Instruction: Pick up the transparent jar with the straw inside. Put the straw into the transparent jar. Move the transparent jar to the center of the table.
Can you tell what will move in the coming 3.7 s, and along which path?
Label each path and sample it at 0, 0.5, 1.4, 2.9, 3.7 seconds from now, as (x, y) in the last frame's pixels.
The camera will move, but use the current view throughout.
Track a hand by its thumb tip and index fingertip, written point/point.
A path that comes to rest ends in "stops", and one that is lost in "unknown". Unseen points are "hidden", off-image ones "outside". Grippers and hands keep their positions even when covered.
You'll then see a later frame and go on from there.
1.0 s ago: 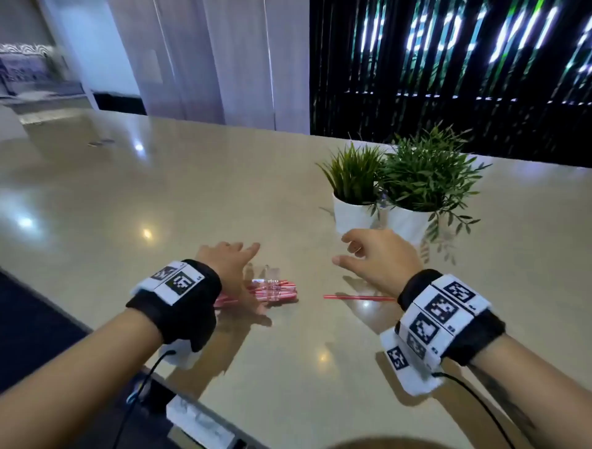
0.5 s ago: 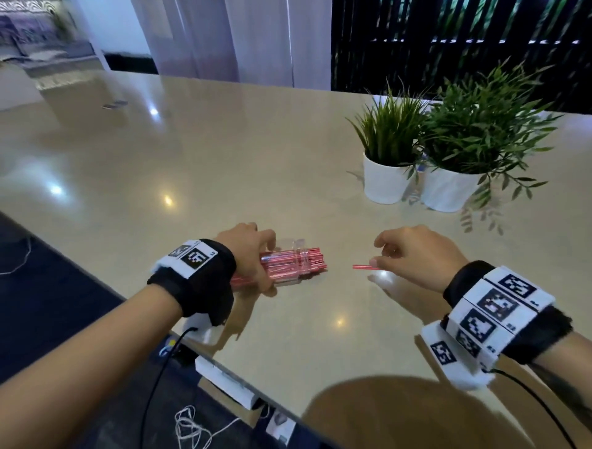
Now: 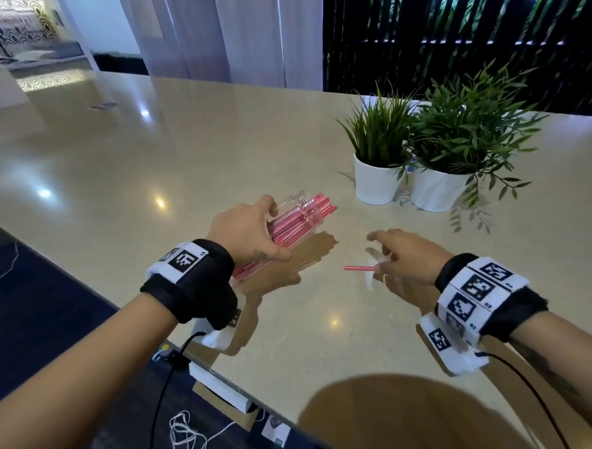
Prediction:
transparent jar of red straws: (274, 236) (296, 243) (347, 234) (410, 232) outside
single red straw: (369, 268) (381, 271) (481, 110) hidden hidden
left hand: (294, 256)/(278, 217) (319, 253)/(298, 216) (389, 231)/(344, 193) (449, 231)/(403, 185) outside
right hand: (373, 265)/(368, 243) (392, 269)/(385, 272) (461, 115)/(467, 111) (415, 201)/(437, 174) outside

